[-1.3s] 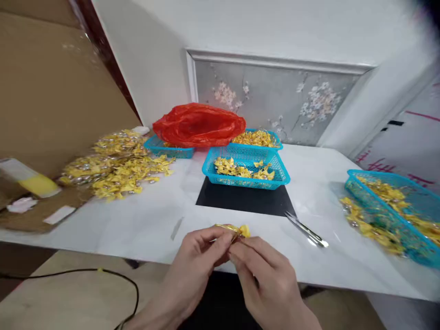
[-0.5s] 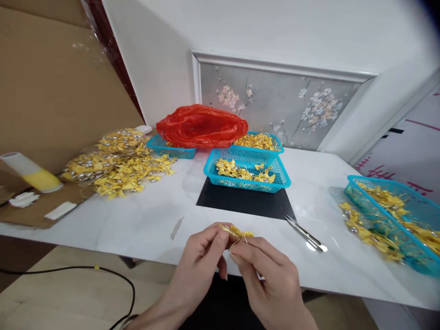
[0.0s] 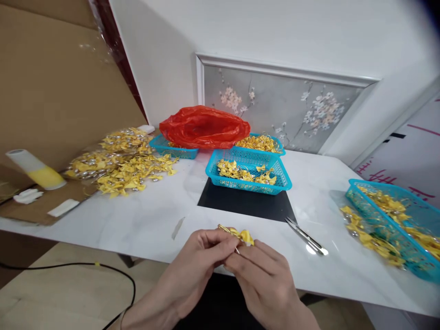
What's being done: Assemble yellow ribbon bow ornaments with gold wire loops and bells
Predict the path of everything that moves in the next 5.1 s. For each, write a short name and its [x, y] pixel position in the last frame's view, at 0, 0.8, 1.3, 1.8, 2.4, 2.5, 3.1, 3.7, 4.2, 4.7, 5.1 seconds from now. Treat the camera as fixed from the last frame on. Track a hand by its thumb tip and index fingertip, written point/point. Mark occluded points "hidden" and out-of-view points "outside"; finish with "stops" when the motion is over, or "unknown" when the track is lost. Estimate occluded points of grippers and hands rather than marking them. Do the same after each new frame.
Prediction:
yellow bow ornament with bell and wire loop: [239, 236] [235, 232] [236, 233] [236, 239] [235, 235] [235, 238] [235, 233] [228, 241] [231, 239] [228, 242] [233, 246]
needle with thin yellow thread: [237, 250] hidden hidden hidden hidden hidden hidden [242, 236] [244, 242] [241, 239] [239, 237]
left hand: [243, 238]/[245, 251] [238, 235]/[240, 248] [240, 241]/[235, 257] [238, 233]/[236, 252] [237, 233]/[236, 250] [237, 233]/[237, 254] [237, 235]/[235, 256] [227, 235]/[223, 254] [228, 230]/[224, 248] [226, 227]/[220, 243] [233, 235]/[227, 233]
right hand: [238, 257]/[223, 268] [253, 240]/[238, 242] [256, 240]/[243, 237] [255, 239]/[240, 245] [253, 243]/[240, 246] [254, 242]/[240, 250] [242, 251]/[236, 250] [250, 228]/[250, 239] [251, 225]/[252, 227] [242, 240]/[236, 255] [250, 237]/[243, 249]

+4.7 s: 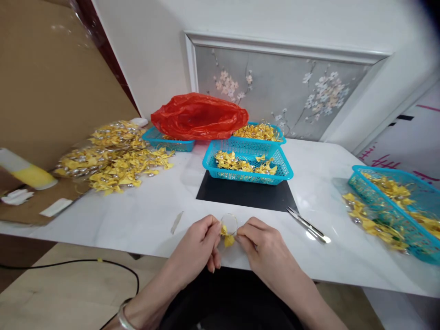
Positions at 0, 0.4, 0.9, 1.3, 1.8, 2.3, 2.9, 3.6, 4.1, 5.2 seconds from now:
yellow bow ornament with bell and wire loop: [228, 236] [233, 239] [240, 240] [244, 247] [241, 241] [234, 237] [227, 232] [226, 227] [240, 229] [249, 233]
metal thread snips: [310, 226] [310, 226] [310, 226] [310, 226] [310, 226] [310, 226] [310, 226] [310, 226] [309, 219] [289, 247]
needle with thin yellow thread: [241, 232] [239, 230] hidden hidden hidden hidden hidden hidden hidden [263, 243]
left hand: [224, 220]/[218, 237] [232, 229]/[226, 226] [241, 223]/[231, 250] [250, 237]/[231, 255] [249, 245]/[236, 250] [239, 236]/[234, 246] [221, 229]/[222, 241] [225, 228]/[224, 236] [237, 230]/[238, 234] [244, 237]/[247, 231]
right hand: [242, 233]/[236, 248] [250, 229]/[243, 242] [258, 233]/[243, 238] [262, 232]/[245, 237] [262, 239]/[248, 248] [276, 240]/[257, 240] [324, 230]/[307, 227] [326, 229]/[320, 229] [307, 221]/[305, 213] [262, 244]/[257, 243]

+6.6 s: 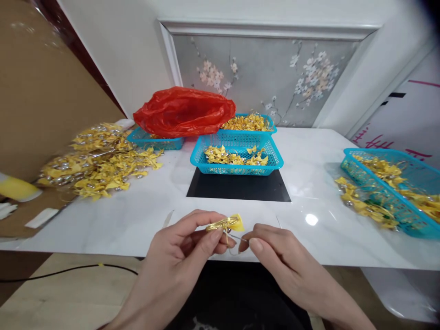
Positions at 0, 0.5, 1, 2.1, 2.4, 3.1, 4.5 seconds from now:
yellow bow ornament with bell and wire loop: [230, 225] [234, 230] [226, 220] [236, 244] [235, 243] [234, 245] [227, 245]
metal thread snips: [242, 240] [241, 242] [283, 202] [295, 213] stops
left hand: [223, 229]/[227, 223] [227, 233]/[233, 226] [215, 223]/[221, 213] [235, 246]/[228, 231] [233, 246]/[230, 241] [232, 233]/[229, 244] [222, 232]/[221, 225]
right hand: [249, 239]/[245, 261] [243, 239]/[248, 265] [285, 207]/[280, 201] [239, 239]/[241, 260] [239, 244]/[235, 250] [236, 228]/[236, 244] [246, 226]/[235, 221]

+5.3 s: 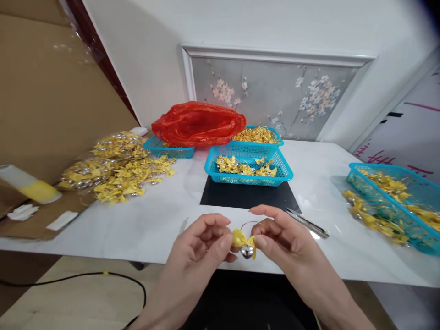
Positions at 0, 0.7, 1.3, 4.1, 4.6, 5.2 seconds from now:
yellow bow ornament with bell and wire loop: [245, 245] [243, 245] [252, 241] [106, 198] stops
needle with thin yellow thread: hidden hidden hidden [257, 255] [244, 239] [240, 237]
left hand: [231, 230]/[231, 225] [242, 244]/[232, 254] [247, 233]/[239, 236] [175, 229]/[180, 218] [231, 236]/[232, 246] [234, 236]/[236, 246]
right hand: [253, 233]/[250, 214] [241, 223]/[241, 208] [239, 224]/[241, 205] [296, 233]/[295, 239] [269, 239]/[264, 227] [248, 236]/[247, 253]

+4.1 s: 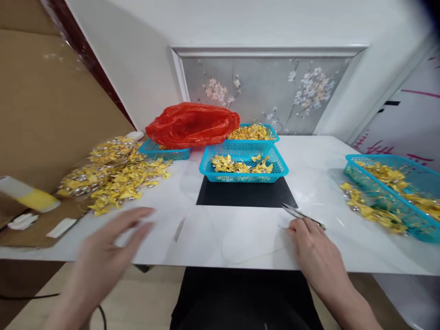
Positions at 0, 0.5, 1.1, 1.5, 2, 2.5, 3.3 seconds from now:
needle with thin yellow thread: [254, 254] [238, 239] [234, 237] [227, 234] [233, 239] [236, 247] [215, 245]
left hand: [170, 233]/[174, 221] [225, 236]/[226, 247] [228, 236]/[230, 246] [223, 221]/[220, 243] [228, 230]/[227, 240] [246, 256]/[237, 264] [218, 241]/[203, 245]
right hand: [292, 229]/[291, 235] [262, 238]/[258, 226] [241, 236]/[241, 253] [239, 238]/[234, 254] [243, 239]/[237, 253] [251, 239]/[244, 257] [323, 235]/[312, 231]

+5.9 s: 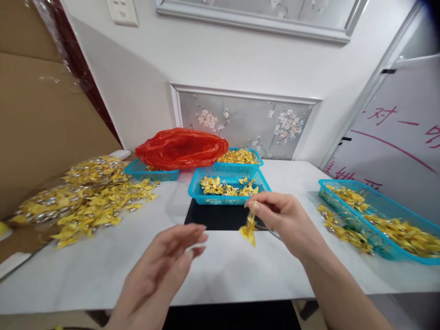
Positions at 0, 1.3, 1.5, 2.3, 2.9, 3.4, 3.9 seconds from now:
needle with thin yellow thread: hidden [283, 301] [283, 297] [277, 310] [269, 306] [271, 304] [274, 302]
yellow bow ornament with bell and wire loop: [249, 229] [251, 265] [251, 256] [244, 267] [249, 274] [247, 276] [241, 264]
left hand: [179, 271]/[181, 247] [237, 249]/[236, 245] [259, 273]/[236, 244] [242, 253]/[245, 271] [245, 260]/[250, 282] [245, 259]/[246, 280] [228, 249]/[235, 262]
right hand: [246, 203]/[244, 210] [263, 251]/[261, 277] [265, 249]/[262, 272] [256, 263]/[252, 281] [250, 249]/[255, 275] [241, 249]/[246, 272] [252, 256]/[254, 275]

